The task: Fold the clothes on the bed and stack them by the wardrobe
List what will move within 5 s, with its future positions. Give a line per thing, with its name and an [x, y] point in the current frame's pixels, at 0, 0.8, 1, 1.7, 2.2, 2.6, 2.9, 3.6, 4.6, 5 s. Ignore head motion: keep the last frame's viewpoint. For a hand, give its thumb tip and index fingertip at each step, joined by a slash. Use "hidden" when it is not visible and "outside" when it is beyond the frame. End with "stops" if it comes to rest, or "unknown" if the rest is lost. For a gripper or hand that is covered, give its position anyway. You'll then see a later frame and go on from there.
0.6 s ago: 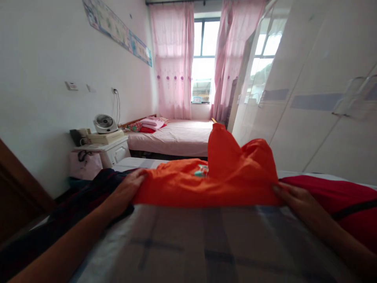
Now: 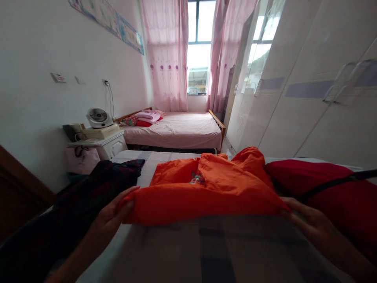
orange zip jacket: [207, 189] [208, 201] [209, 202] [208, 201] [206, 204] [205, 204] [204, 203] [203, 202] [212, 201] [205, 204]
left hand: [137, 205]/[139, 190] [137, 231]/[132, 217] [139, 233]/[136, 214] [134, 230]/[136, 221] [158, 180]/[152, 175] [159, 179]/[153, 173] [154, 173]/[153, 173] [188, 205]/[192, 194] [214, 172]/[218, 174] [182, 190]/[195, 182]
right hand: [277, 213]/[269, 204] [264, 234]/[262, 225] [266, 233]/[265, 225] [271, 230]/[267, 226] [265, 191]/[265, 184] [253, 191]/[257, 185] [256, 191]/[255, 191] [259, 192]/[257, 193] [260, 191]/[258, 192] [262, 192]/[258, 189]

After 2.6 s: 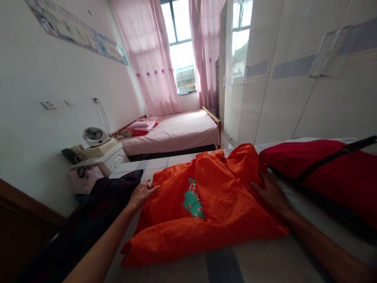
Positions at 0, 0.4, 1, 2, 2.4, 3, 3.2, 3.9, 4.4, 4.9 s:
orange zip jacket: [206, 203] [204, 202] [203, 202] [211, 198] [204, 203] [204, 204] [202, 205] [202, 193] [203, 196] [209, 208]
left hand: [157, 187]/[152, 181] [152, 181]/[151, 181] [189, 207]/[191, 195] [209, 170]/[214, 170] [179, 193]/[191, 183] [151, 216]/[146, 199] [152, 217]/[149, 209] [151, 194]/[150, 192] [139, 217]/[138, 217] [136, 237]/[137, 233]
right hand: [251, 181]/[256, 174] [254, 181]/[255, 181] [257, 181]/[256, 182] [259, 180]/[257, 181] [260, 181]/[256, 179] [245, 217]/[237, 212] [243, 201]/[244, 209] [236, 176]/[236, 180] [257, 198]/[254, 197] [276, 211]/[275, 213]

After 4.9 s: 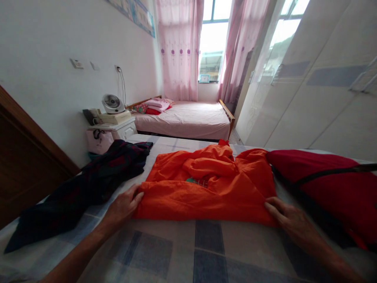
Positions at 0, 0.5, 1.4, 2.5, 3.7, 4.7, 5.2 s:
orange zip jacket: [207, 185] [206, 186] [207, 185] [213, 189] [208, 188] [206, 186] [205, 188]
left hand: [144, 189]/[144, 188] [170, 208]/[173, 189] [147, 163]/[149, 160] [196, 168]/[198, 166] [159, 210]/[168, 205] [184, 190]/[182, 179] [169, 155]/[171, 151]
right hand: [267, 201]/[265, 204] [218, 206]/[211, 188] [215, 206]/[209, 189] [225, 201]/[219, 198] [258, 216]/[255, 217] [214, 204]/[212, 187] unknown

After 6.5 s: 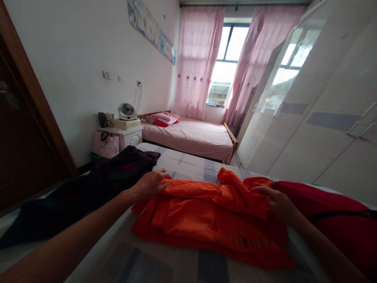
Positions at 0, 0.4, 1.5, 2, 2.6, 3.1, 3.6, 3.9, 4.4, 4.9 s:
left hand: [169, 183]/[171, 181] [163, 179]/[163, 178] [201, 196]/[202, 193] [189, 192]/[192, 183] [223, 225]/[228, 220] [224, 221]/[225, 226] [196, 220]/[207, 208] [199, 199]/[208, 194] [202, 200]/[206, 192] [201, 204]/[203, 193]

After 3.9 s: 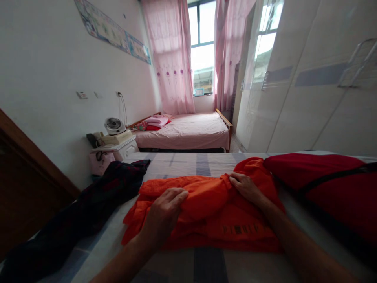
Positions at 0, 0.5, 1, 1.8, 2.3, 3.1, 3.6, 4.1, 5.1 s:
orange zip jacket: [206, 208] [204, 210] [201, 209] [198, 212] [194, 210] [196, 209] [204, 211] [157, 208] [173, 193]
left hand: [180, 201]/[190, 193] [187, 200]/[192, 190] [193, 202]/[194, 190] [193, 203]/[194, 189] [192, 202]/[193, 190] [191, 202]/[193, 191] [195, 204]/[197, 195] [158, 227]/[169, 221] [144, 195]/[152, 190]
right hand: [230, 177]/[226, 181] [250, 170]/[250, 165] [269, 177]/[263, 179] [261, 203]/[254, 192] [231, 228]/[226, 214] [252, 195]/[248, 187] [248, 188]/[245, 188] [132, 187]/[139, 184] [191, 176]/[191, 176]

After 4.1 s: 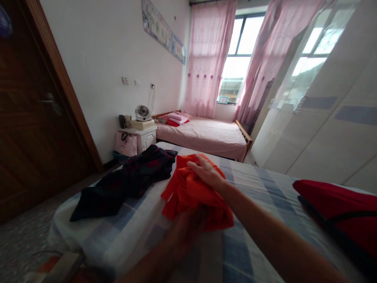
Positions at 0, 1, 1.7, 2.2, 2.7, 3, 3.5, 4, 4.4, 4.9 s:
orange zip jacket: [197, 193] [213, 185] [220, 204] [221, 205] [221, 205] [220, 207] [213, 215] [214, 215] [214, 213] [218, 213]
left hand: [199, 208]/[206, 207] [192, 179]/[193, 178] [200, 177]/[199, 179] [192, 234]/[183, 232] [186, 198]/[188, 196] [215, 171]/[213, 168] [209, 178]/[206, 178] stops
right hand: [182, 170]/[182, 169] [237, 175]/[228, 176] [245, 188]/[238, 187] [236, 179]/[234, 169] [231, 182]/[229, 176] [219, 171]/[221, 163] [215, 181]/[214, 177] [215, 181]/[215, 177] [216, 182]/[215, 177] [230, 189]/[234, 181]

